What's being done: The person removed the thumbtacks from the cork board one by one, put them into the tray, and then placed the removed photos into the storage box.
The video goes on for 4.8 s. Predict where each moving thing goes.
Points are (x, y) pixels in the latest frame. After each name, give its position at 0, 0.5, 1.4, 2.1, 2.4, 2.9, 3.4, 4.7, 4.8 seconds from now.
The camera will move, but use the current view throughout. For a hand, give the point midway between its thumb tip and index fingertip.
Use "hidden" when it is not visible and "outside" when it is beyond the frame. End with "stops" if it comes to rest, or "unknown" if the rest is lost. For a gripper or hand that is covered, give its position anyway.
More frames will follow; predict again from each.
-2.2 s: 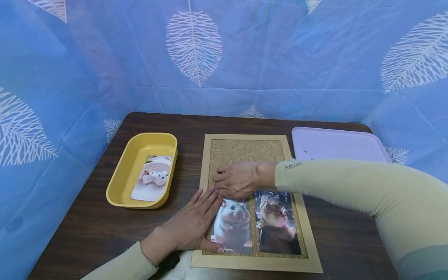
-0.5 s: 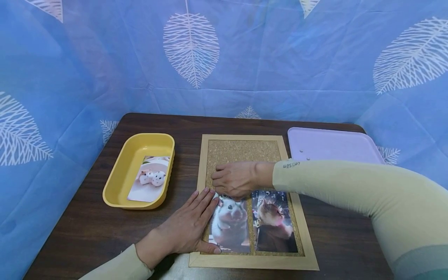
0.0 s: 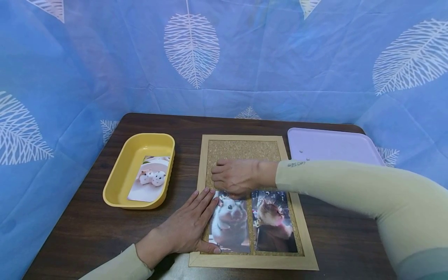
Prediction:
right hand: (229, 190) (231, 184) (242, 171) (269, 155) (283, 153) (302, 151) (323, 152) (330, 157) (330, 157)

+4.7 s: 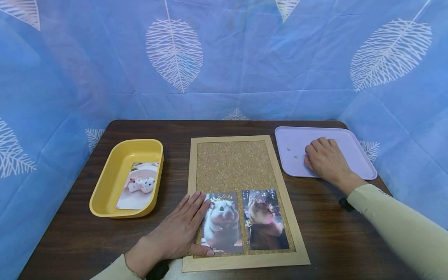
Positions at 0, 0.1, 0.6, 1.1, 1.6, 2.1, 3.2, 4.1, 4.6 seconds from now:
left hand: (217, 224) (217, 224) (217, 224) (216, 223) (212, 197) (206, 176) (211, 176) (213, 200) (213, 199)
right hand: (315, 153) (315, 153) (312, 153) (295, 157) (260, 185) (243, 210) (241, 219) stops

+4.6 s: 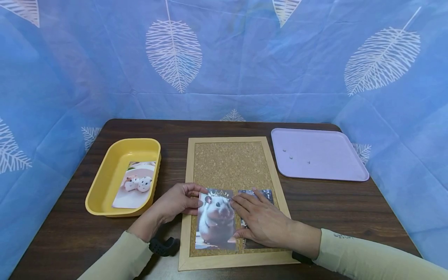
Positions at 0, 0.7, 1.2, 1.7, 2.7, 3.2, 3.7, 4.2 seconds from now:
photo of a white crowned hamster: (216, 219) (210, 208) (210, 206) (210, 201) (209, 199) (192, 190) (151, 181) (126, 177)
left hand: (210, 198) (206, 191) (205, 189) (205, 184) (202, 179) (185, 169) (146, 162) (121, 156)
right hand: (237, 217) (237, 217) (237, 218) (244, 218) (253, 221) stops

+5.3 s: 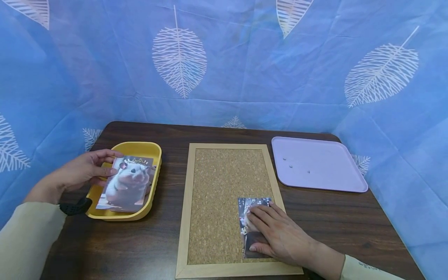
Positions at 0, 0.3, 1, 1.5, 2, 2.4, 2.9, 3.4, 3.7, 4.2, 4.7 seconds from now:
photo of a white crowned hamster: (127, 184) (130, 184) (133, 185) (132, 186) (134, 187) stops
left hand: (127, 164) (130, 165) (134, 167) (131, 168) (133, 170) (133, 172) (125, 177) (147, 174) (182, 183) (237, 211) (253, 225)

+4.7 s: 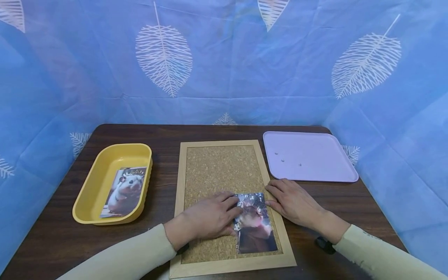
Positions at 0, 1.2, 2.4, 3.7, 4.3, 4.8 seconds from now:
right hand: (271, 194) (256, 189) (249, 196) stops

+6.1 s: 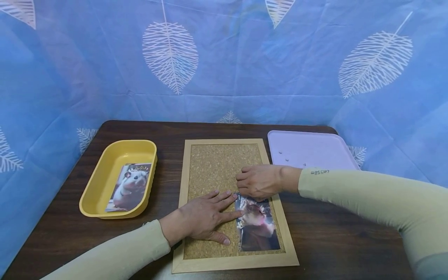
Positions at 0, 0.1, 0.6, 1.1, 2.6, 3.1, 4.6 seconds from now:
right hand: (252, 193) (253, 193) (253, 194) (253, 195) (253, 194) (251, 186) (271, 159)

